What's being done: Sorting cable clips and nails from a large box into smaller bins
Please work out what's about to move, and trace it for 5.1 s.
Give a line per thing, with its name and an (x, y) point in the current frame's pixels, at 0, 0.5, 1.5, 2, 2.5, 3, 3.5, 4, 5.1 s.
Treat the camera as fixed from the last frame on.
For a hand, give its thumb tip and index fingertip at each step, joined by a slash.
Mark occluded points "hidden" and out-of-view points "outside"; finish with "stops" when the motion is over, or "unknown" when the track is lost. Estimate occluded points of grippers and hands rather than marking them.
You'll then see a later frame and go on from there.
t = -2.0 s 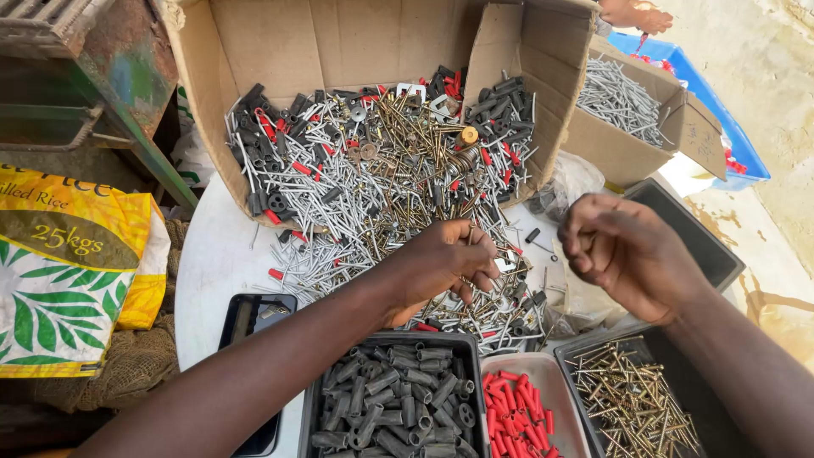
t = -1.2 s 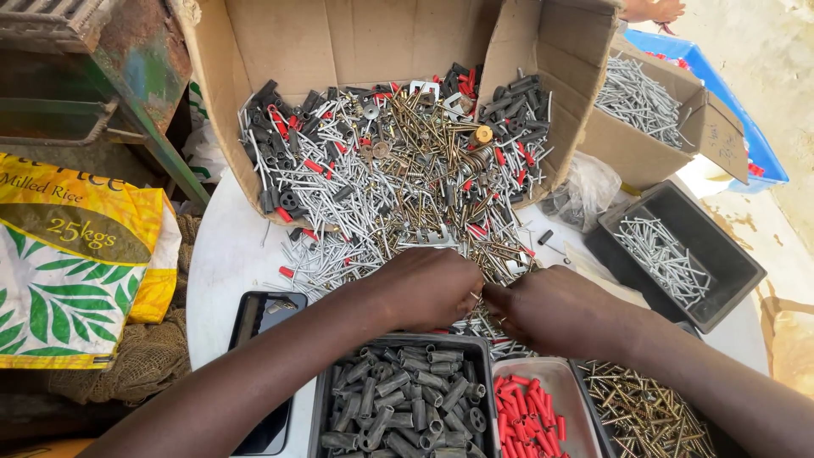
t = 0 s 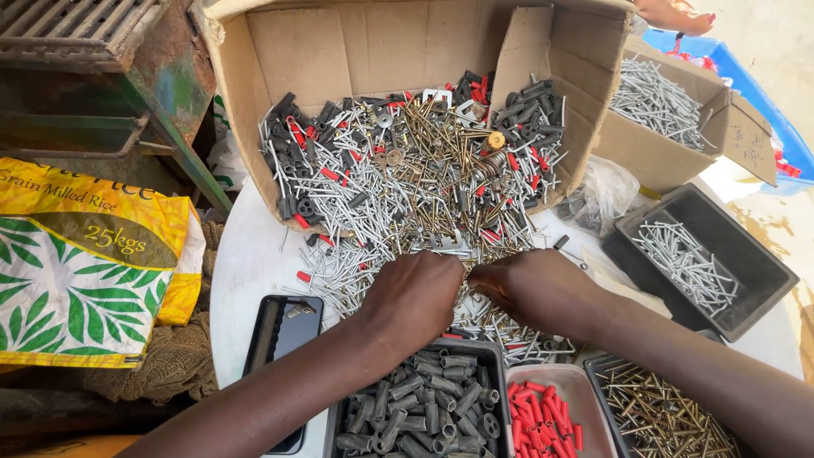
bunch of brass screws: hidden hidden (449, 231) (440, 242) (431, 253) (414, 241) (413, 230) hidden (433, 262)
bunch of brass screws: (524, 274) (511, 291) (514, 259) hidden hidden hidden hidden (508, 246) (526, 230)
left hand: (439, 303)/(438, 301) (459, 308)/(449, 303) (455, 244)/(459, 254) (438, 290)/(427, 279) (437, 258)/(440, 274) (438, 256)/(437, 247) (432, 235)/(450, 233) (433, 287)/(432, 279) (448, 278)/(447, 276)
right hand: (483, 289)/(472, 281) (502, 300)/(502, 286) (489, 260)/(485, 282) (484, 286)/(485, 271) (504, 231)/(503, 262) (471, 293)/(448, 275) (466, 292)/(453, 271) (498, 248)/(486, 249) (516, 230)/(506, 232)

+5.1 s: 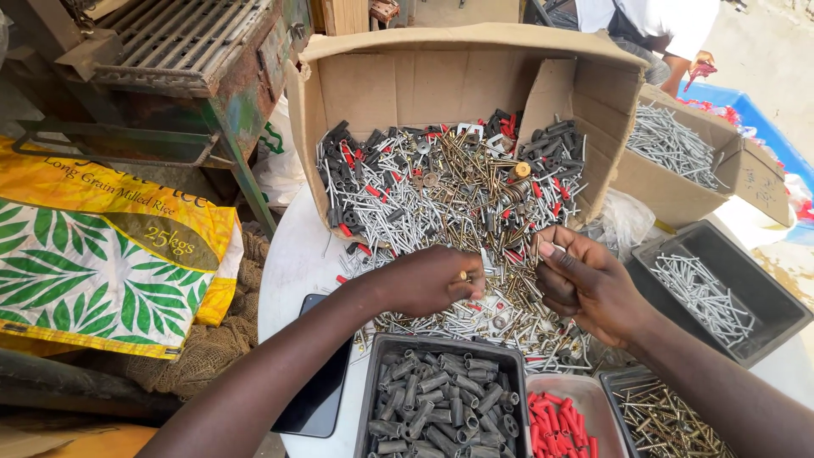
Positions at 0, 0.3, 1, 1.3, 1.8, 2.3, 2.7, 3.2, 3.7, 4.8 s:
bunch of brass screws: (463, 275) (453, 246) (436, 235) (429, 230) (417, 223) (418, 221) (456, 233) (538, 315) hidden hidden
bunch of brass screws: (549, 249) (589, 253) (563, 250) (553, 249) (537, 247) (540, 249) (542, 251) (644, 351) hidden hidden
left hand: (476, 290)/(474, 289) (461, 231)/(458, 233) (435, 279)/(448, 268) (436, 281)/(448, 282) (431, 205)/(443, 207) (436, 217)/(433, 237) (462, 230)/(466, 245) (553, 328)/(535, 345) (720, 446)/(660, 386) (515, 287)/(522, 288)
right hand: (540, 249)/(531, 251) (607, 233)/(580, 244) (494, 285)/(463, 272) (481, 286)/(464, 283) (530, 207)/(520, 226) (462, 279)/(469, 274) (547, 234)/(527, 243) (638, 364)/(675, 394) (788, 328)/(757, 350) (560, 317)/(559, 303)

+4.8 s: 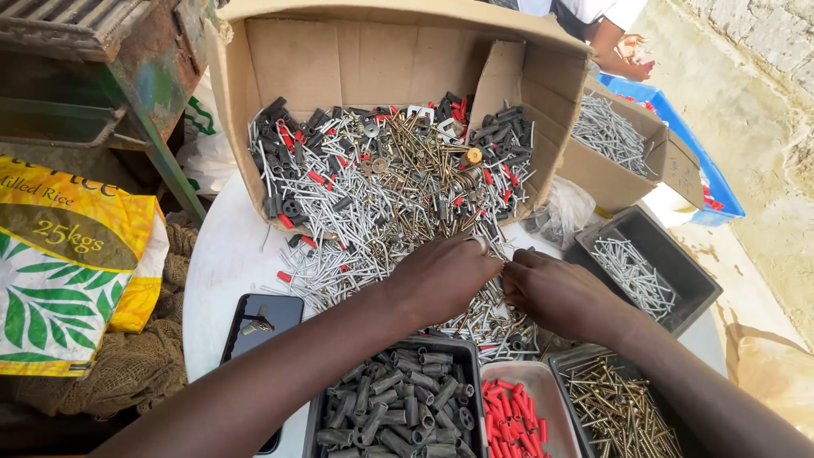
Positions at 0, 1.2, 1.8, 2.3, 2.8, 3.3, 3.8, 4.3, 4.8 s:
bunch of brass screws: hidden hidden (483, 242) (480, 236) (451, 210) (493, 231) (476, 232) (459, 233) (444, 234)
bunch of brass screws: hidden hidden hidden hidden hidden hidden (569, 232) (547, 243) hidden
left hand: (472, 276)/(479, 277) (485, 268)/(477, 273) (482, 232)/(488, 255) (476, 223)/(480, 240) (454, 205)/(471, 214) (496, 227)/(510, 243) (446, 223)/(454, 225) (446, 267)/(445, 267) (448, 211)/(455, 223)
right hand: (514, 303)/(514, 290) (538, 257)/(525, 253) (507, 261)/(502, 272) (523, 281)/(520, 281) (524, 288)/(527, 284) (499, 266)/(498, 274) (573, 210)/(555, 237) (538, 220)/(523, 225) (460, 262)/(472, 252)

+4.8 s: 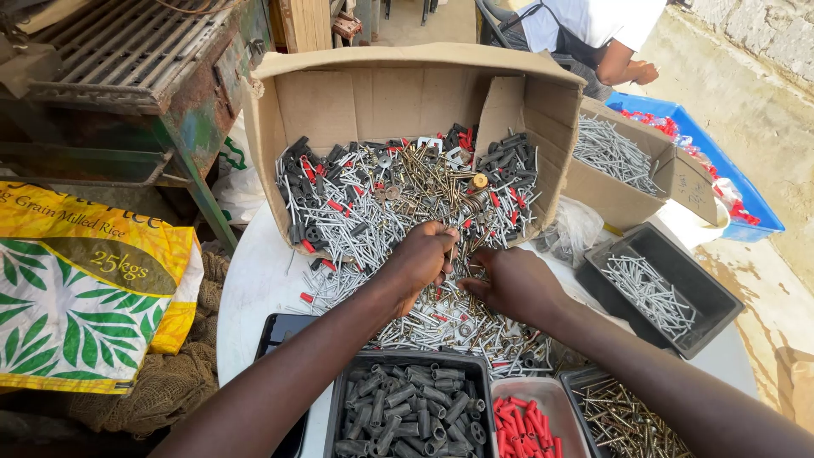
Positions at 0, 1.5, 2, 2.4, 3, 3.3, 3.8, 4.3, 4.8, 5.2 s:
bunch of brass screws: (449, 254) hidden (458, 253) (473, 260) (473, 267) (473, 271) hidden hidden hidden hidden
bunch of brass screws: hidden hidden (536, 262) (520, 276) (501, 293) (505, 278) (570, 229) (587, 224) (573, 243) hidden
left hand: (452, 233)/(460, 244) (488, 317)/(477, 313) (482, 220)/(485, 234) (473, 261)/(476, 274) (471, 305)/(458, 299) (479, 287)/(468, 299) (484, 263)/(487, 271) (490, 277)/(493, 292) (482, 311)/(477, 310) (478, 307)/(478, 307)
right hand: (467, 281)/(479, 271) (535, 222)/(534, 244) (527, 243)/(528, 278) (511, 299)/(497, 283) (496, 299)/(499, 284) (494, 289)/(482, 280) (572, 213)/(560, 218) (590, 203)/(581, 204) (555, 209)/(550, 226) (502, 316)/(489, 305)

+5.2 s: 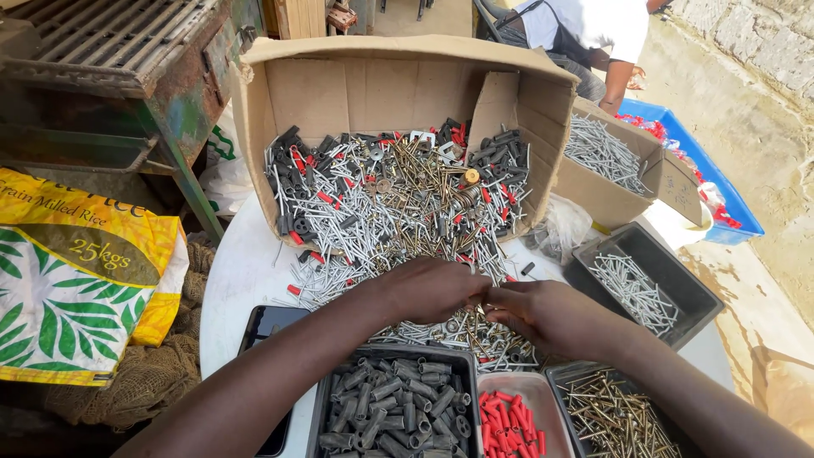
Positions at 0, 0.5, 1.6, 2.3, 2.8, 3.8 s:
left hand: (468, 304)/(468, 304) (471, 266)/(472, 269) (586, 368)/(629, 366) (463, 336)/(475, 344) (477, 304)/(473, 291) (458, 302)/(453, 298)
right hand: (492, 314)/(479, 302) (486, 326)/(481, 315) (675, 387)/(670, 392) (624, 419)/(618, 404) (587, 355)/(589, 356) (497, 318)/(504, 314)

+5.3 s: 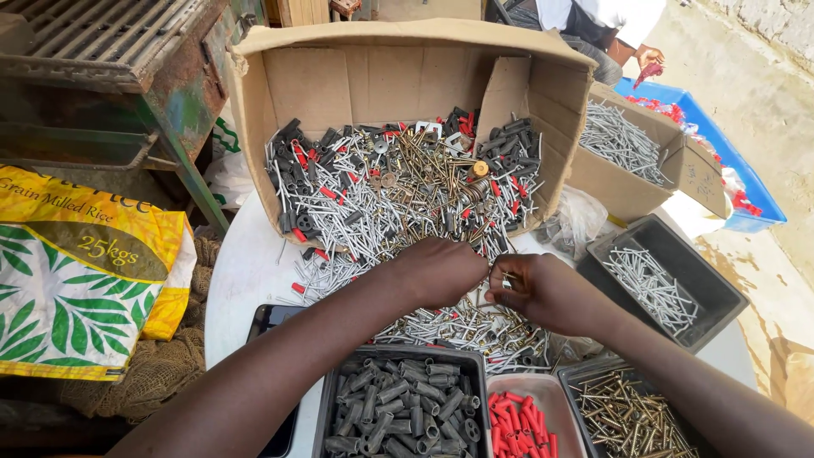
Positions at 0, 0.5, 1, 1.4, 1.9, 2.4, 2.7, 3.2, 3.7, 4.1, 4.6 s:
bunch of brass screws: hidden (444, 241) (434, 244) (431, 235) hidden hidden hidden (432, 228) (468, 269) hidden hidden
bunch of brass screws: (507, 280) (488, 278) (476, 277) (467, 277) (489, 266) (580, 243) (506, 260) (520, 227) hidden hidden hidden
left hand: (458, 284)/(455, 285) (464, 253)/(459, 258) (452, 250)/(439, 261) (447, 245)/(440, 250) (450, 259)/(450, 264) (470, 228)/(457, 245) (440, 234)/(439, 250) (440, 203)/(446, 220) (481, 288)/(467, 286) (468, 310)/(457, 310) (440, 216)/(443, 235)
right hand: (487, 298)/(502, 301) (476, 293)/(489, 298) (478, 250)/(484, 270) (457, 286)/(465, 286) (472, 285)/(483, 285) (577, 225)/(570, 222) (486, 271)/(489, 281) (511, 233)/(497, 233) (504, 227)/(501, 244) (499, 234)/(501, 251) (487, 244)/(481, 226)

